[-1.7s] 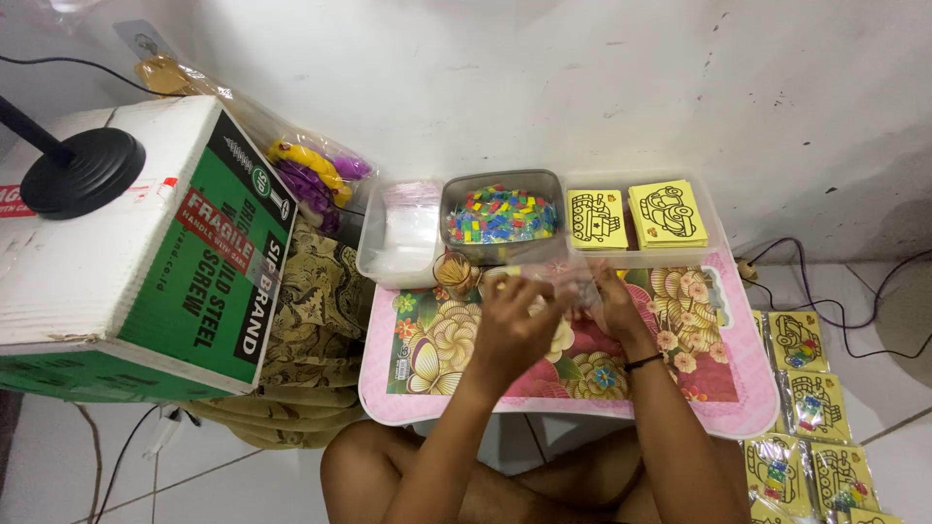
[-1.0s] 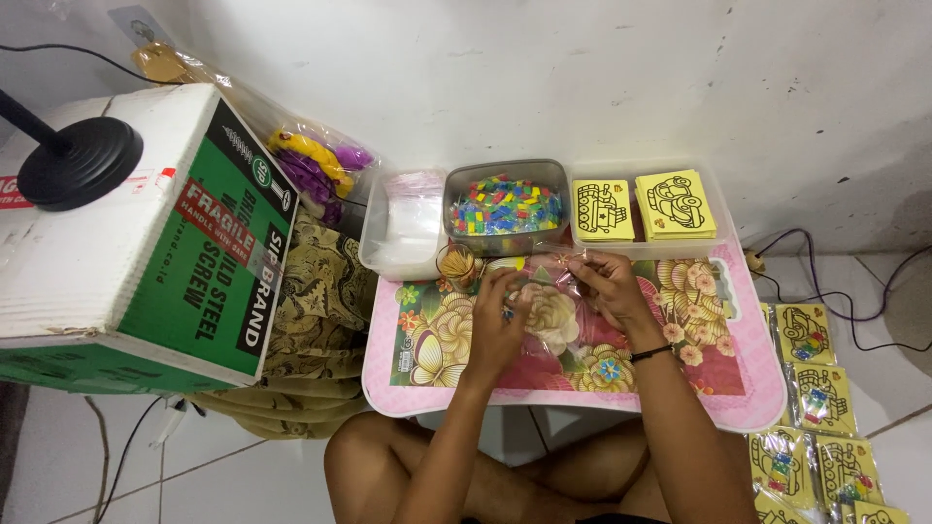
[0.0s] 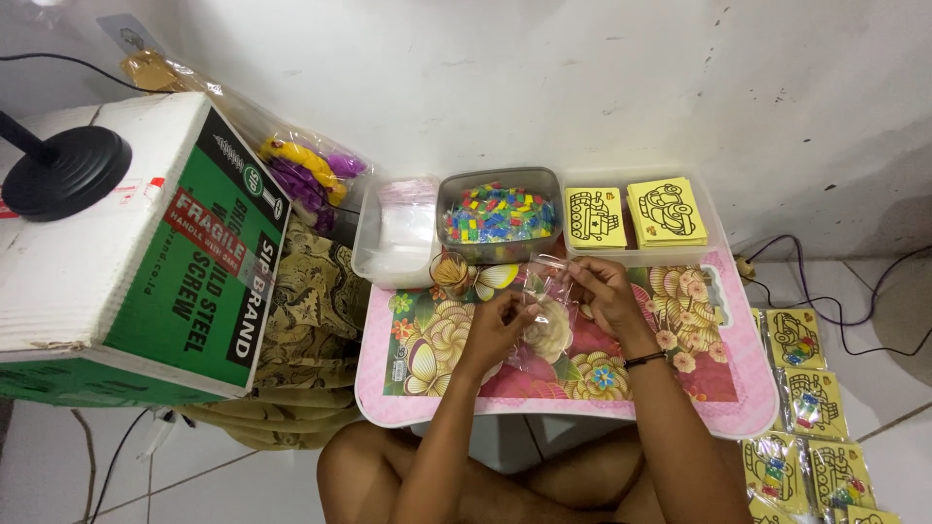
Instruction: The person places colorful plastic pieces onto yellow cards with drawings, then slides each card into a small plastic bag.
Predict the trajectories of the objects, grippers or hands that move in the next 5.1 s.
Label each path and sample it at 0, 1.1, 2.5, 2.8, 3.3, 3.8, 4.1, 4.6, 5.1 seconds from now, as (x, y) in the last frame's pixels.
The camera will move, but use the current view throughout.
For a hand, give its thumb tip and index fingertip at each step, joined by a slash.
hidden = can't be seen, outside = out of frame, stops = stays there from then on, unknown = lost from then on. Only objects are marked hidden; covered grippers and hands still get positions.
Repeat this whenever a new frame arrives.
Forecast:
clear plastic bag: (542, 310) (526, 314) (533, 320) (532, 322) (532, 323) (533, 330) (536, 345) stops
yellow card with tank drawing: (593, 217) (590, 219) (612, 252) (606, 259) (602, 262) (592, 290) (580, 300) (575, 301) (552, 331)
left hand: (536, 310)/(533, 304) (538, 307)/(534, 298) (534, 319)/(537, 309) (534, 319)/(539, 310) (536, 318)/(540, 309) (535, 317)/(540, 311) (539, 321)/(540, 321) (546, 326)/(547, 325) (539, 319)/(539, 324)
right hand: (570, 263)/(568, 275) (601, 253)/(596, 226) (638, 277)/(660, 253) (634, 279)/(657, 248) (632, 282)/(648, 248) (625, 288)/(627, 257) (613, 291)/(609, 264) (607, 288)/(606, 267) (580, 295)/(567, 290)

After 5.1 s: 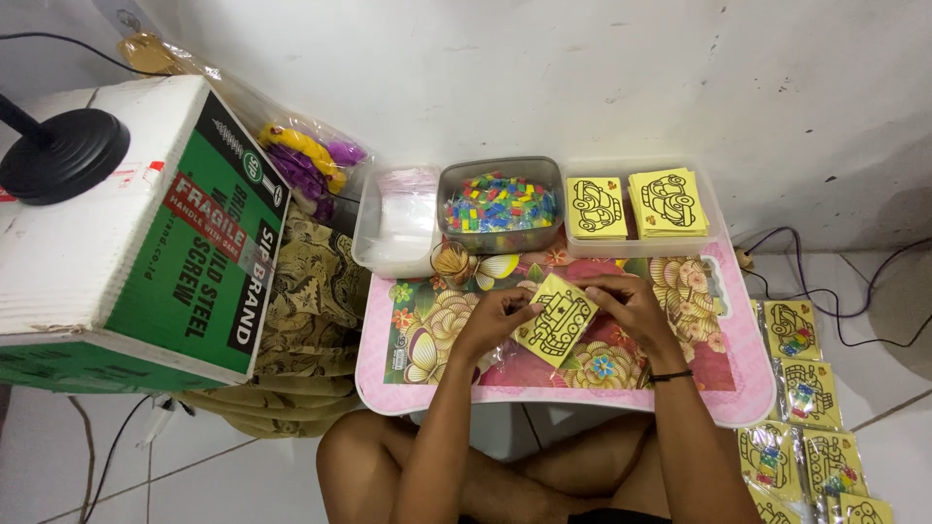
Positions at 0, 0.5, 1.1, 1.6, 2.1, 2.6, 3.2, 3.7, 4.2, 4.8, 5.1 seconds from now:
clear plastic bag: (543, 329) (547, 317) (549, 291) (535, 296) (527, 297) (523, 299) (525, 297) (526, 298) (530, 296) (536, 303) (540, 306)
yellow card with tank drawing: (555, 319) (545, 323) (539, 294) (520, 301) (516, 301) (512, 301) (514, 301) (511, 300) (512, 301) (518, 308) (522, 311)
small packet of colorful pieces: hidden hidden hidden hidden hidden (533, 211) (534, 188) (614, 273) (607, 279) (587, 291) (571, 300)
left hand: (542, 307)/(542, 312) (537, 298)/(543, 283) (530, 296)/(535, 284) (512, 305)/(511, 285) (504, 297)/(504, 296) (505, 298)/(508, 297) (502, 296)/(506, 293) (502, 296)/(504, 293) (500, 293)/(504, 291) (508, 300)/(514, 297) (509, 304)/(517, 298)
right hand: (583, 283)/(570, 279) (571, 305)/(568, 287) (581, 292)/(579, 272) (621, 267)/(619, 272) (559, 195)/(543, 194) (552, 219)/(537, 220) (534, 185)/(535, 189) (606, 269)/(593, 251) (600, 273)/(595, 261) (583, 294)/(586, 272) (578, 299)/(583, 284)

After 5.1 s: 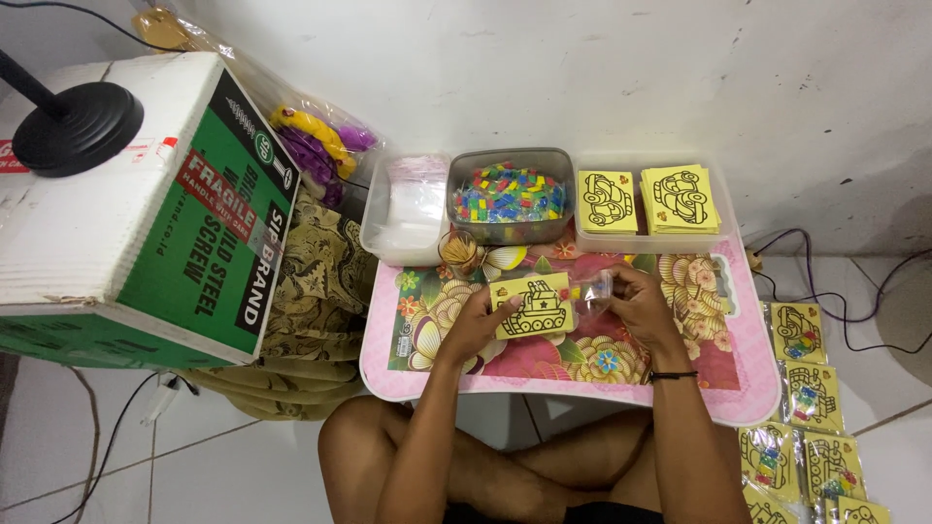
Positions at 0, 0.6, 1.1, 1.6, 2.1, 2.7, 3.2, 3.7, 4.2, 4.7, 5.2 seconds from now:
clear plastic bag: (548, 301) (553, 308) (555, 310) (555, 311) (559, 314) (553, 315) (562, 317) stops
yellow card with tank drawing: (530, 306) (536, 311) (538, 311) (538, 312) (543, 314) (536, 313) (545, 317) stops
small packet of colorful pieces: (580, 295) (575, 303) (575, 304) (574, 306) (563, 311) (554, 305) (545, 301) stops
left hand: (517, 298)/(525, 292) (525, 308)/(531, 302) (528, 307)/(534, 304) (529, 312)/(533, 315) (528, 312)/(532, 313) (531, 305)/(530, 306) (520, 307)/(523, 314) stops
right hand: (586, 295)/(593, 281) (567, 310)/(573, 271) (569, 317)/(574, 304) (571, 326)/(577, 313) (560, 329)/(575, 323) (574, 288)/(575, 307) (556, 308)/(560, 295) (560, 310)/(569, 304) (559, 305)/(562, 299) (558, 305)/(563, 301) (558, 298)/(573, 306)

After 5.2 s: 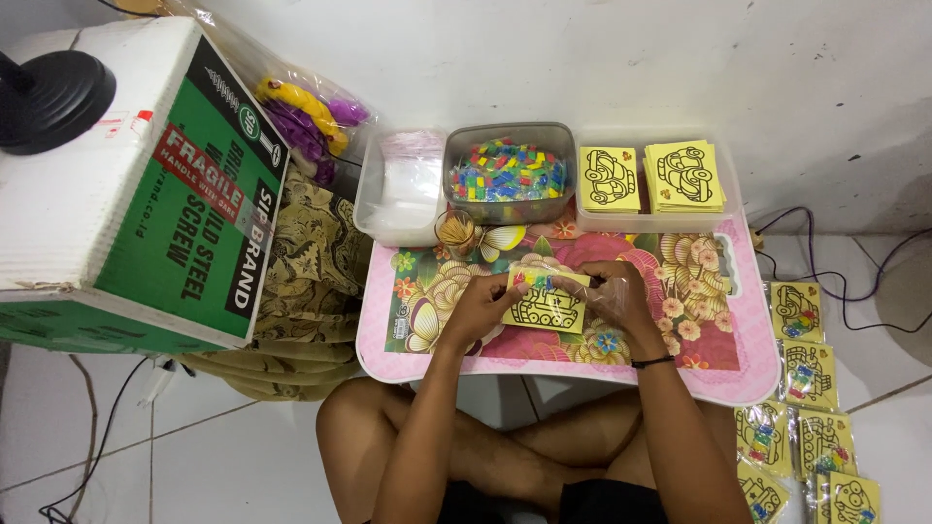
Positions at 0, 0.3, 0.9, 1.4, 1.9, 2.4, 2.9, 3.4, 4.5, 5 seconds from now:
clear plastic bag: (564, 298) (559, 296) (534, 288) (532, 284) (545, 281) (545, 279) (551, 284) (547, 284) stops
yellow card with tank drawing: (546, 297) (541, 295) (531, 284) stops
small packet of colorful pieces: (536, 282) (532, 278) (512, 266) stops
thin wooden stick: hidden hidden hidden (456, 235) (505, 216) (641, 271) (599, 271) (560, 279) (543, 282) (541, 282)
left hand: (519, 288)/(519, 300) (516, 283)/(516, 295) (510, 271)/(515, 279) (508, 267)/(520, 274) (504, 272)/(512, 276) (503, 268)/(515, 270) (510, 274)/(522, 278) (506, 270)/(522, 278) (518, 284)/(518, 265) (519, 289)/(520, 268)
right hand: (556, 280)/(571, 288) (565, 278)/(573, 266) (491, 231)/(479, 218) (471, 244)/(472, 241) (515, 208)/(518, 202) (646, 272)/(647, 269) (593, 283)/(593, 275) (549, 299)/(555, 286) (563, 264)/(553, 290) (568, 272)/(554, 280)

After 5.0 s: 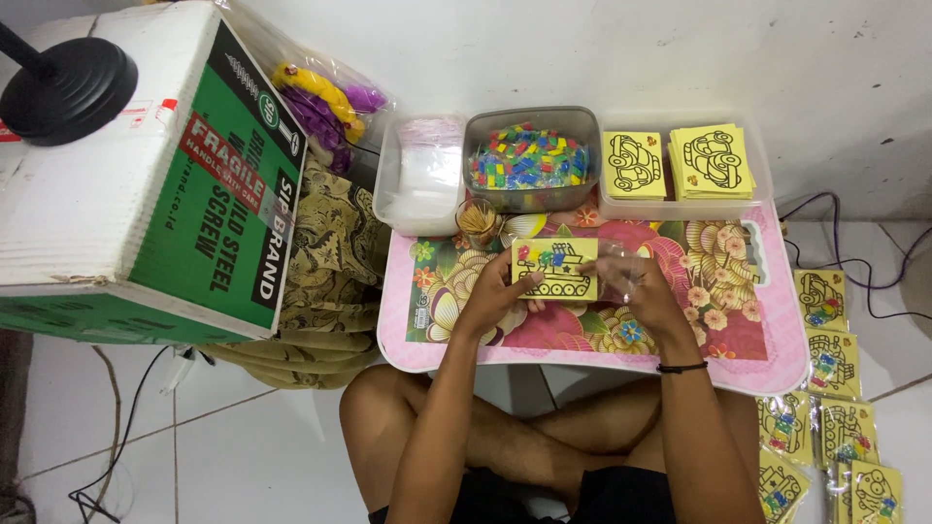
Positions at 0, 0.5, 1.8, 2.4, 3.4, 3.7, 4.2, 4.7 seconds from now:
clear plastic bag: (571, 271) (571, 271) (575, 296) (577, 294) (575, 289) (572, 285) (587, 283) (690, 290)
yellow card with tank drawing: (555, 269) (557, 271) (574, 307) (576, 300) (575, 289) (573, 285) (591, 283) (691, 291)
small packet of colorful pieces: (545, 256) (544, 253) (566, 320) (568, 310) (564, 300) (564, 296) (585, 297) (684, 305)
left hand: (546, 280)/(546, 258) (547, 278)/(547, 262) (541, 278)/(524, 223) (543, 269)/(546, 258) (546, 274)/(547, 261) (544, 275)/(545, 252) (539, 271)/(541, 246) (538, 271)/(546, 264)
right hand: (596, 261)/(581, 270) (592, 257)/(573, 254) (589, 277)/(596, 248) (600, 271)/(599, 261) (601, 277)/(607, 251) (596, 279)/(595, 263) (608, 271)/(609, 253) (723, 281)/(733, 267)

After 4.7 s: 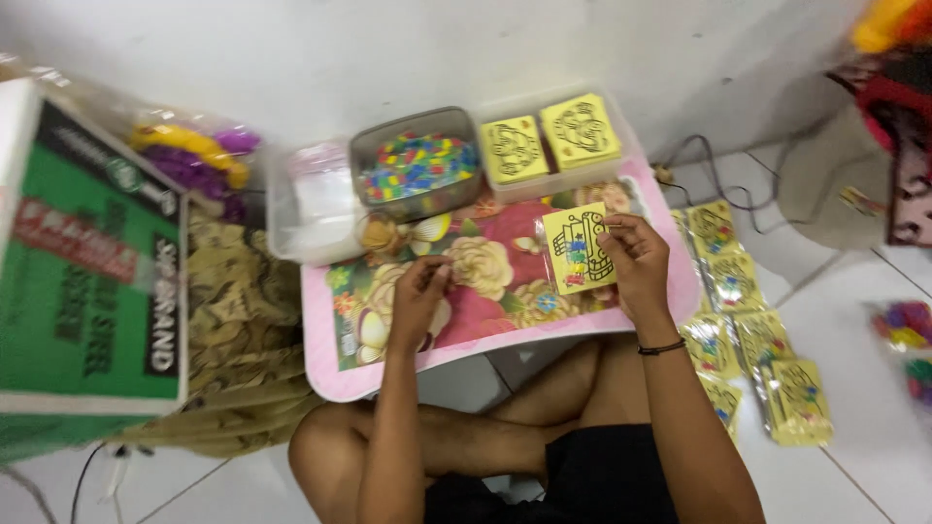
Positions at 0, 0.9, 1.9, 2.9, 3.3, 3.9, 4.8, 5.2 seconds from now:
clear plastic bag: (577, 249) (770, 230) (707, 219) (716, 218) (716, 218) hidden hidden hidden
yellow card with tank drawing: (578, 249) (771, 230) (707, 219) (716, 218) (716, 218) hidden hidden hidden
small packet of colorful pieces: (575, 263) (763, 241) (703, 232) (704, 226) (704, 226) hidden hidden hidden
right hand: (602, 233)/(607, 218) (792, 236)/(798, 215) (726, 220)/(719, 203) (659, 284)/(666, 263) (684, 271)/(678, 259) (691, 144)/(686, 136) (308, 229)/(304, 214) (297, 209)/(295, 210)

